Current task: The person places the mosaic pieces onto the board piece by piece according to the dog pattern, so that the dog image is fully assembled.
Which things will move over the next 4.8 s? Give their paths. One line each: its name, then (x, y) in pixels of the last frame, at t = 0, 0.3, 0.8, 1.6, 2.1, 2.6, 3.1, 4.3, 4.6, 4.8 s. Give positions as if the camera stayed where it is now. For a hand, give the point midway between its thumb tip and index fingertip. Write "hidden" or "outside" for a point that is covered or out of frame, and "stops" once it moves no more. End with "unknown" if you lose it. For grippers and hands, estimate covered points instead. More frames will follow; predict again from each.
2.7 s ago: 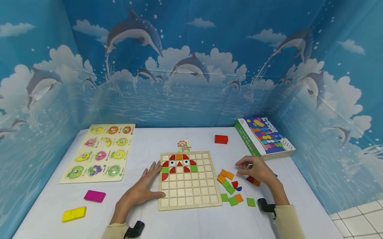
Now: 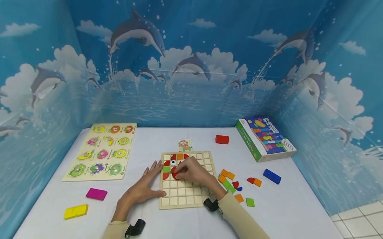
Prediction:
orange square tile: (224, 173) (224, 173) (224, 173) (224, 173) (224, 173) (224, 173) (224, 170) (182, 176) stops
right hand: (180, 176) (179, 175) (180, 177) (194, 175) (227, 168) (231, 173) (230, 170) (188, 173) stops

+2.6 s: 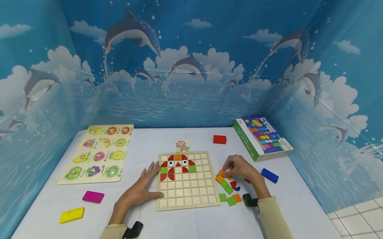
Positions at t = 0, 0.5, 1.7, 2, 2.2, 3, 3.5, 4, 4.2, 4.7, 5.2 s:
orange square tile: (222, 173) (221, 170) (179, 176) stops
red quarter-circle tile: (233, 184) (233, 184) (233, 184) (233, 184) (233, 184) (233, 184) (233, 184) (234, 185) (234, 185) (232, 180) (209, 175)
right hand: (228, 173) (228, 169) (185, 174) (185, 175) (185, 175) (210, 171) (234, 177) (238, 183) (238, 184) (237, 181) (213, 173)

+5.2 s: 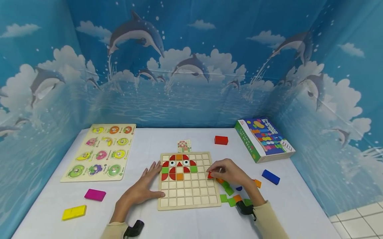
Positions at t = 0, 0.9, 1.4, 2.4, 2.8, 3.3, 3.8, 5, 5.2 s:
red quarter-circle tile: (211, 175) (186, 176) (187, 176) hidden hidden hidden hidden (187, 176) (187, 176)
right hand: (214, 174) (191, 174) (194, 173) (182, 180) (180, 181) (174, 177) (184, 174) (253, 181) (251, 179)

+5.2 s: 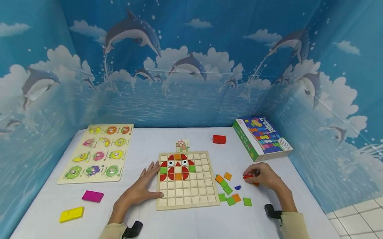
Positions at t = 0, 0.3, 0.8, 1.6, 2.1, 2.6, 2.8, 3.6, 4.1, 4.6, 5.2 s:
red quarter-circle tile: (247, 176) (231, 170) (206, 176) (196, 174) stops
right hand: (249, 178) (233, 172) (208, 177) (200, 173) (196, 175) (199, 176) (199, 175) (227, 175) (227, 175) (229, 182) (228, 181)

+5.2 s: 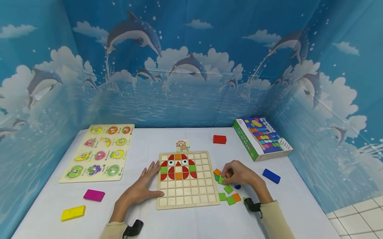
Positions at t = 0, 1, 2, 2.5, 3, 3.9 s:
light green square tile: (222, 181) (184, 182) (179, 183) stops
right hand: (228, 181) (190, 180) (186, 184) (202, 176) (226, 172) (226, 169)

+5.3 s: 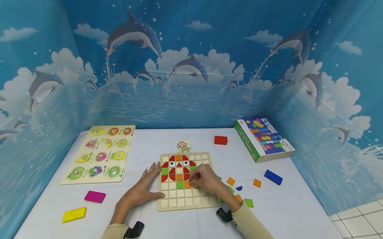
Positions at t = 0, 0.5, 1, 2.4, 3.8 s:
orange square tile: (231, 181) (231, 182) (231, 182) (220, 176) (195, 184)
right hand: (194, 183) (210, 174) (230, 176) (224, 174) (199, 182)

